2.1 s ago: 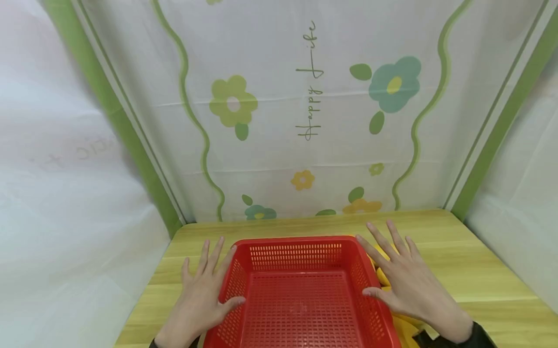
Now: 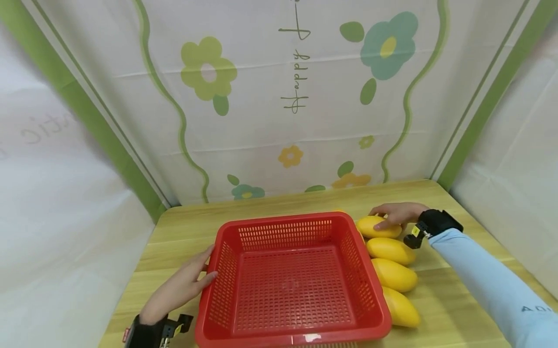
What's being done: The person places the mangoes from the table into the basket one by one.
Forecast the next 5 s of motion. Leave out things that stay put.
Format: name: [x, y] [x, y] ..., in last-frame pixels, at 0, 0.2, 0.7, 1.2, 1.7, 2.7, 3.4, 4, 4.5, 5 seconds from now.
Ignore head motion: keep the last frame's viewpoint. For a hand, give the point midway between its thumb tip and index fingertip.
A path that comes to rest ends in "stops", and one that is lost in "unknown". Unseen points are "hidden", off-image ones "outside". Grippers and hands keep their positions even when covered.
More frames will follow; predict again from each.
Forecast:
yellow mango: [378, 227] [380, 226] [382, 223] [380, 221] [377, 219] [365, 218] [350, 220] [334, 221] [328, 225] [322, 229]
right hand: [373, 227] [375, 224] [379, 218] [379, 216] [377, 213] [363, 213] [347, 214] [330, 217] [323, 223] [318, 228]

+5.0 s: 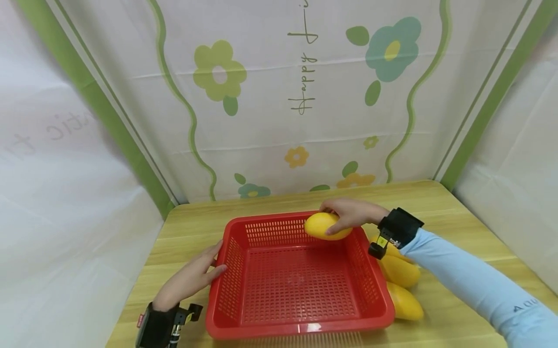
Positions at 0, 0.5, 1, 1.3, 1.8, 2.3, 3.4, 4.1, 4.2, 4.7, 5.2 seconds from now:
yellow mango: [328, 226] [326, 238] [323, 241] stops
right hand: [323, 225] [322, 240] [318, 245] [319, 246] [318, 251] [327, 231] [367, 218] [389, 233] [391, 235] [395, 244] [396, 243]

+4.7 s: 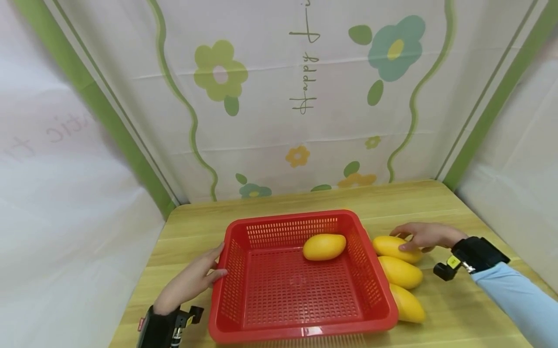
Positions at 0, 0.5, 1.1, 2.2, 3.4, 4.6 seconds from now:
yellow mango: [398, 249] [397, 248] [400, 242] [394, 229] [382, 224] [349, 236]
right hand: [398, 245] [399, 244] [402, 238] [396, 225] [383, 222] [349, 235]

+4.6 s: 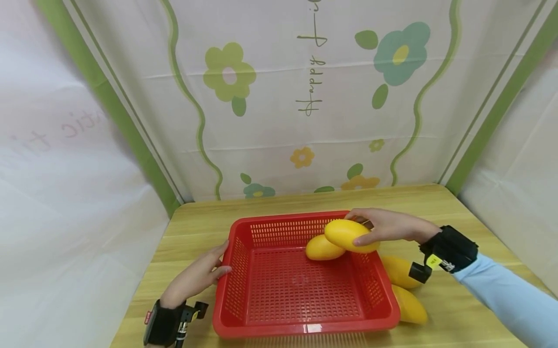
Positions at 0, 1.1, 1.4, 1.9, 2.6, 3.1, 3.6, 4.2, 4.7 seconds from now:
yellow mango: [351, 236] [335, 246] [333, 249] [334, 255] [335, 265] [333, 270] stops
right hand: [352, 235] [332, 247] [330, 250] [331, 257] [332, 267] [331, 272] [330, 260] [343, 235] [354, 233]

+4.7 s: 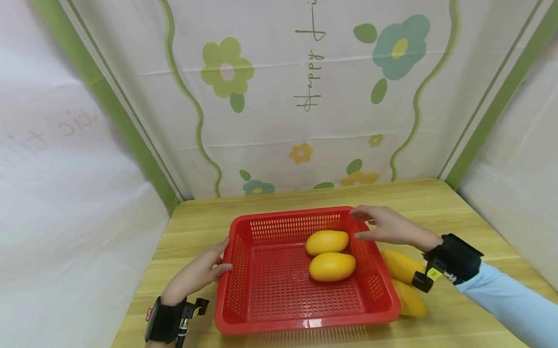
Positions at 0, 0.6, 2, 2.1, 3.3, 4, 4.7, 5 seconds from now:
yellow mango: [402, 267] [402, 267] [402, 267] [402, 267] [404, 263] [406, 258] [407, 253] [409, 252]
right hand: [354, 229] [366, 229] [388, 255] [390, 258] [393, 263] [395, 259] [398, 252] [401, 251]

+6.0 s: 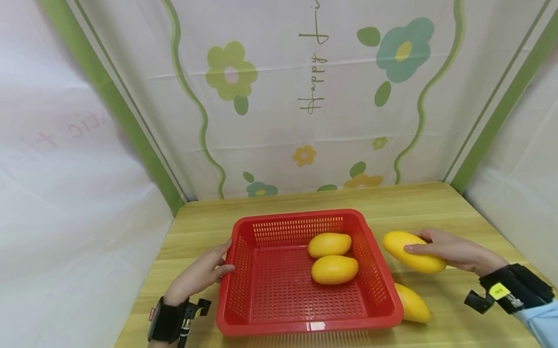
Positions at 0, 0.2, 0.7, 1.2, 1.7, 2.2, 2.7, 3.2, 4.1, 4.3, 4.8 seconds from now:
yellow mango: [414, 252] [413, 252] [408, 252] [404, 249] [396, 251] [390, 252] [385, 255] [374, 257] [356, 266] [352, 269] [347, 274]
right hand: [407, 250] [406, 248] [402, 248] [398, 246] [390, 249] [382, 251] [377, 251] [366, 257] [347, 262] [344, 266] [340, 272]

